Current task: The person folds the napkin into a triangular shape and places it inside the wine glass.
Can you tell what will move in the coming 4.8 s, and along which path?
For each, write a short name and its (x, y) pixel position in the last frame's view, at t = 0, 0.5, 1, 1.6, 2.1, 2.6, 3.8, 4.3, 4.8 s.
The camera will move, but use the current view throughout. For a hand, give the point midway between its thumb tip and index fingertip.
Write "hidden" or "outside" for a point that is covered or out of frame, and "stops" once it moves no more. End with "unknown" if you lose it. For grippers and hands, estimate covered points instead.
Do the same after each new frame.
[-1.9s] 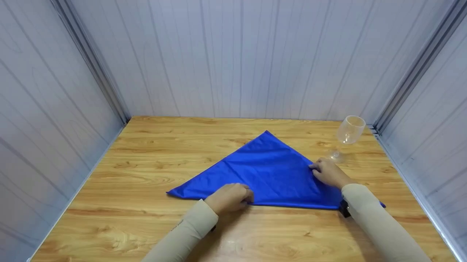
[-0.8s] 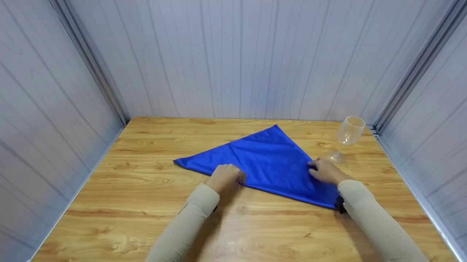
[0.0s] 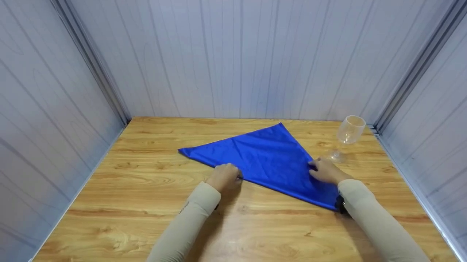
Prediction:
left hand: (236, 178) (237, 171) (236, 166) (236, 163) (235, 160) (236, 161) (256, 184) (253, 184) (250, 181)
right hand: (307, 166) (307, 167) (307, 169) (305, 169) (305, 175) (305, 175) (304, 175) stops

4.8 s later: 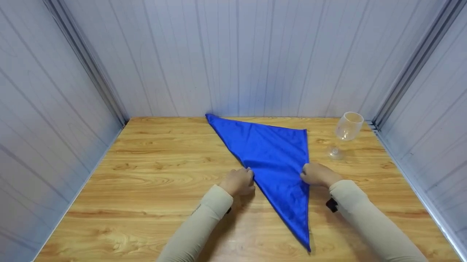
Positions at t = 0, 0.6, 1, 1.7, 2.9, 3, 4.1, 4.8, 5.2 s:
blue cloth napkin: (274, 158) (274, 157) (274, 157) (276, 158) (272, 161) (271, 161) (266, 162) (263, 164) (261, 163)
left hand: (249, 179) (250, 180) (249, 179) (248, 179) (244, 172) (244, 172) (238, 167) (235, 165) (234, 162)
right hand: (302, 175) (300, 150) (301, 151) (305, 155) (309, 164) (309, 165) (306, 171) (302, 175) (297, 181)

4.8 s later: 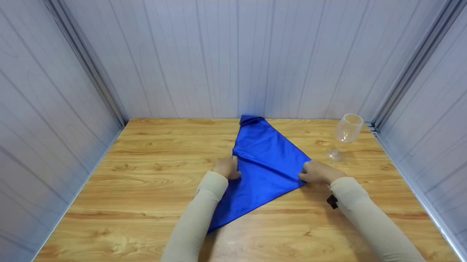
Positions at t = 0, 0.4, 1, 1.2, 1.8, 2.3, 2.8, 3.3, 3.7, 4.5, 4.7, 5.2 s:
left hand: (234, 166) (234, 163) (234, 163) (234, 163) (235, 164) (248, 181) (247, 180) (245, 178) (242, 174) (239, 171) (239, 170) (238, 167)
right hand: (302, 177) (297, 182) (294, 162) (295, 162) (298, 163) (298, 163) (298, 164) (299, 166) (298, 167) (296, 171) stops

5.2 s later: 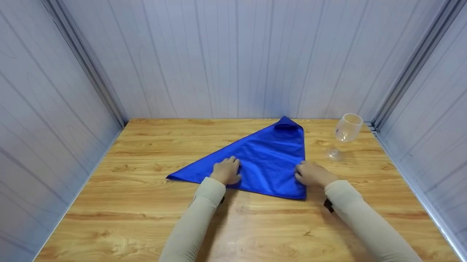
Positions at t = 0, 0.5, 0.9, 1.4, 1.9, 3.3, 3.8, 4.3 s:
left hand: (238, 168) (236, 165) (235, 163) (233, 160) (231, 159) (234, 173) stops
right hand: (295, 174) (293, 178) (291, 180) (288, 183) (283, 186) (287, 165) (294, 163) (294, 167)

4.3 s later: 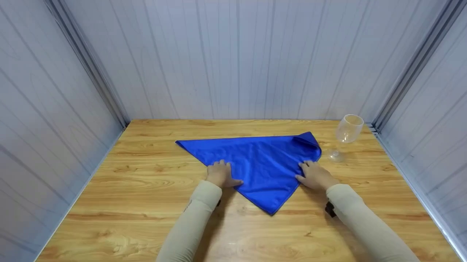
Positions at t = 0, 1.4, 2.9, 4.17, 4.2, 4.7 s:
left hand: (233, 173) (232, 174) (232, 175) (238, 182) (239, 183) (249, 198)
right hand: (295, 168) (299, 169) (309, 158) (283, 180) (282, 181) (275, 193)

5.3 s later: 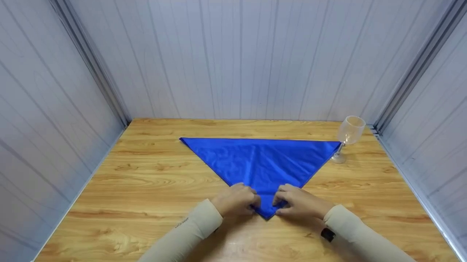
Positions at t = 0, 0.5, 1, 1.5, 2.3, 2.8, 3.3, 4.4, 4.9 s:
left hand: (252, 209) (252, 206) (253, 204) (258, 206) (260, 205) (261, 209) (261, 209) (258, 201) (257, 200)
right hand: (274, 209) (273, 209) (270, 209) (269, 205) (271, 206) (271, 206) (269, 205) (269, 202) (268, 198)

